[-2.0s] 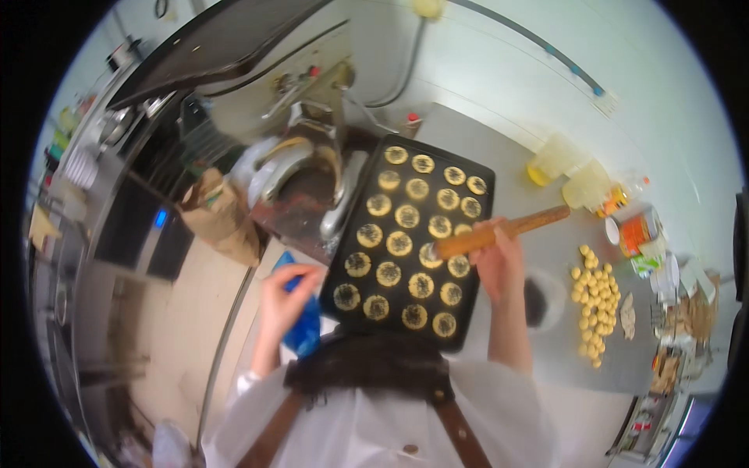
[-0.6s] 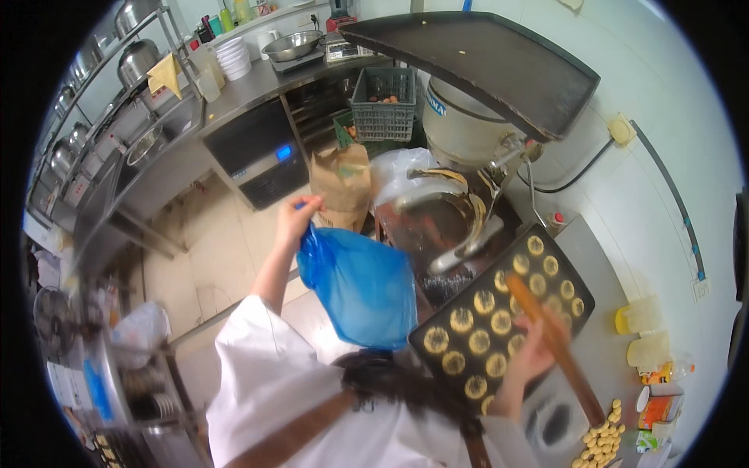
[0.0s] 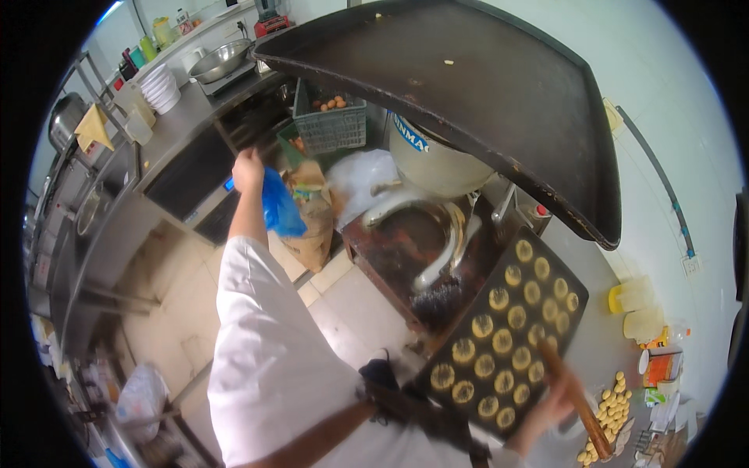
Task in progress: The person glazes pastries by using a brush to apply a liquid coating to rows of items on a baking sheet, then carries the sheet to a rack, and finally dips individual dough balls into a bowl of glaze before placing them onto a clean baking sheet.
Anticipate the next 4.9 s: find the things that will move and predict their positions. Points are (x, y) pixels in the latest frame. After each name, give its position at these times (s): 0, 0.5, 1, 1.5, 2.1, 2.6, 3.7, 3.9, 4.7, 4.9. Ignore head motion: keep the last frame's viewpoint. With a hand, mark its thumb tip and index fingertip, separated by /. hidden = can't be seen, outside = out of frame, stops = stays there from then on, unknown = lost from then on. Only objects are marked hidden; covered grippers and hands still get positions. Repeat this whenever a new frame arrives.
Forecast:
wooden rolling pin: (577, 400) (587, 402) (614, 320) (600, 292) (601, 292) (595, 280) (571, 246) (553, 233) (547, 258) (544, 259)
blue plastic bag: (274, 204) (308, 307) (332, 388) (333, 389) (338, 389) (338, 390) (335, 394) (333, 397) (337, 393) (329, 388)
left hand: (267, 148)/(263, 156) (310, 314)/(300, 317) (329, 370)/(326, 372) (310, 390)/(308, 393) (314, 389)/(313, 392) (320, 390)/(320, 393) (316, 401)/(315, 404) (312, 400)/(312, 401) (317, 385)/(319, 392) (314, 390)/(314, 393)
right hand: (567, 378)/(570, 373) (576, 382)/(581, 376) (600, 316)/(603, 318) (588, 295)/(593, 294) (586, 293)/(593, 292) (582, 282)/(588, 281) (555, 250)/(562, 249) (540, 240)/(548, 238) (529, 265)/(538, 264) (532, 265)/(540, 266)

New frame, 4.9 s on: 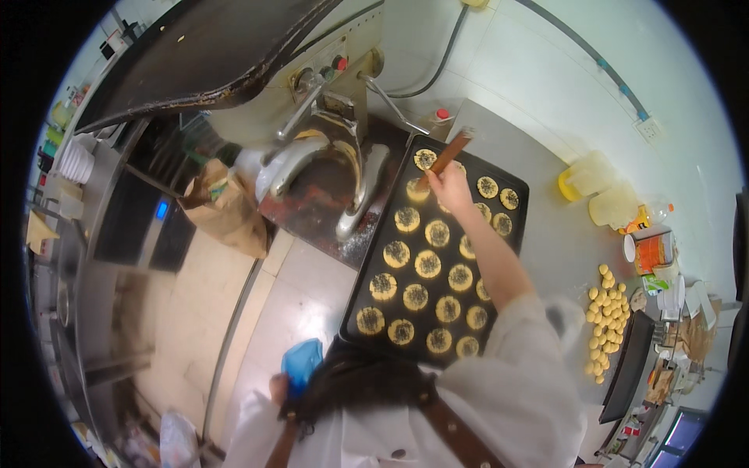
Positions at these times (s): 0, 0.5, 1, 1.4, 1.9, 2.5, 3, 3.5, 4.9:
wooden rolling pin: (445, 159) (474, 171) (517, 195) (541, 207) (558, 222) (560, 399) (549, 265) (530, 242) (465, 205)
blue plastic bag: (301, 365) (305, 363) (302, 359) (308, 355) (310, 332) (313, 304) (296, 323) (292, 353) (299, 354)
left hand: (287, 371)/(290, 374) (283, 361)/(287, 368) (288, 365)/(284, 364) (289, 362)/(286, 363) (292, 320)/(290, 320) (305, 294)/(305, 292) (280, 339)/(276, 336) (281, 361)/(278, 363) (283, 364)/(287, 369)
right hand: (433, 171)/(445, 169) (461, 186)/(471, 183) (497, 201)/(508, 198) (522, 209)/(530, 210) (538, 221)/(539, 222) (547, 380)/(552, 375) (527, 264)/(535, 264) (511, 245)/(519, 243) (448, 220)/(459, 216)

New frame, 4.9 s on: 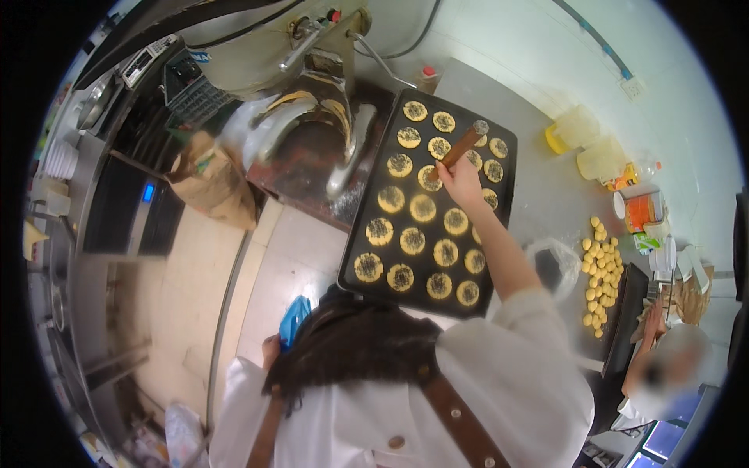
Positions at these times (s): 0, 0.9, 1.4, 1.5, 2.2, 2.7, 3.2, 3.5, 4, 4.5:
wooden rolling pin: (458, 151) (421, 166) (470, 186) (467, 188) (493, 203) (524, 228) (520, 264) (514, 265) (488, 250) (452, 225)
blue plastic bag: (294, 321) (288, 325) (291, 317) (290, 316) (292, 310) (293, 305) (297, 299) (297, 298) (292, 305) (290, 308)
left hand: (278, 332)/(283, 337) (278, 337)/(282, 340) (277, 330)/(280, 333) (276, 327)/(280, 331) (277, 316)/(278, 321) (274, 310)/(276, 315) (276, 300)/(278, 305) (277, 303)/(278, 306) (278, 313)/(277, 316) (278, 316)/(279, 318)
right hand: (441, 165)/(452, 162) (401, 182)/(407, 179) (444, 194)/(450, 190) (441, 198)/(448, 195) (470, 212)/(479, 210) (502, 228)/(508, 228) (494, 263)/(501, 258) (484, 260)/(490, 257) (456, 252)/(462, 247) (425, 237)/(430, 231)

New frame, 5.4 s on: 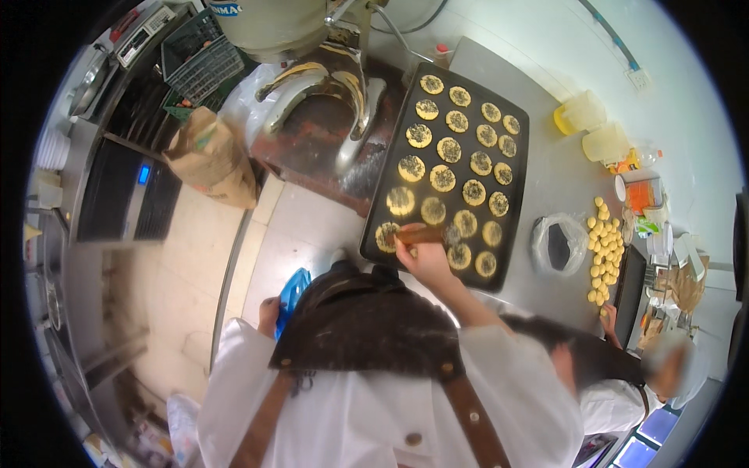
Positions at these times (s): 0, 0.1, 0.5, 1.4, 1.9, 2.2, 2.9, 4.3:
wooden rolling pin: (426, 235) (430, 237) (466, 256) (533, 281) (538, 278) (539, 217) (531, 196) (531, 196)
blue plastic bag: (291, 297) (293, 294) (295, 286) (300, 277) (305, 276) (308, 281) (430, 248) (565, 158)
left hand: (281, 298)/(284, 301) (281, 293)/(284, 297) (283, 293)/(282, 293) (281, 277)/(280, 280) (281, 274)/(280, 278) (280, 269)/(282, 273) (509, 257)/(521, 224) (373, 220)/(359, 224)
right hand: (400, 244)/(403, 235) (405, 244)/(410, 234) (439, 254)/(445, 245) (499, 268)/(504, 264) (513, 268)/(518, 265) (528, 223)/(534, 227) (455, 285)/(445, 215) (445, 281)/(423, 264)

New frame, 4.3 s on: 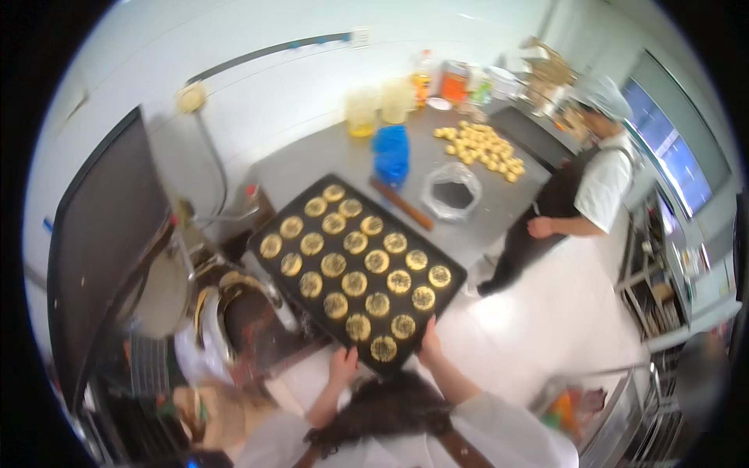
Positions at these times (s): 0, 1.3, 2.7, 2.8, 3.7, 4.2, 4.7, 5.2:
black baking tray full of seeded pastries: (355, 269) (445, 294) (431, 255) (432, 258) (431, 250) (431, 250) hidden hidden
left hand: (355, 344)/(351, 355) (415, 215)/(425, 229) (391, 239)/(396, 243) (385, 246)/(392, 255) (333, 174)/(334, 175) (300, 110)/(298, 113) (305, 101)/(301, 103) (322, 79)/(322, 81)
right hand: (435, 314)/(413, 323) (363, 393)/(366, 384) (304, 447)/(356, 426) (259, 433)/(305, 415) (293, 194)/(305, 191) (313, 101)/(310, 103) (353, 85)/(351, 88) (346, 62)/(344, 65)

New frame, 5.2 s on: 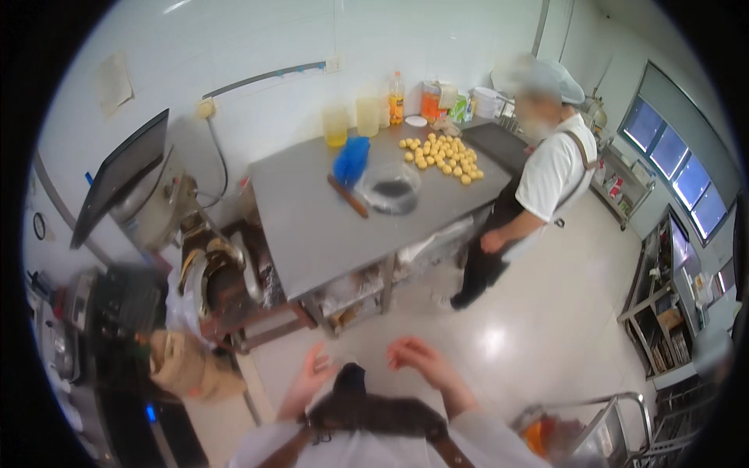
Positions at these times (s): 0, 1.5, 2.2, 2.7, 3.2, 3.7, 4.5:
mostly empty black baking tray: (499, 145) (499, 145) (499, 145) (499, 145) (499, 145) (508, 153) (521, 148)
left hand: (331, 362)/(324, 347) (410, 213)/(407, 212) (427, 199)/(428, 199) (499, 211)/(499, 217) (504, 190)/(504, 199) (500, 167)/(500, 175) (507, 164)/(505, 163)
right hand: (403, 349)/(394, 347) (440, 195)/(436, 201) (438, 197)/(434, 204) (513, 205)/(508, 208) (540, 198)/(538, 200) (542, 197)/(546, 205) (568, 187)/(561, 193)

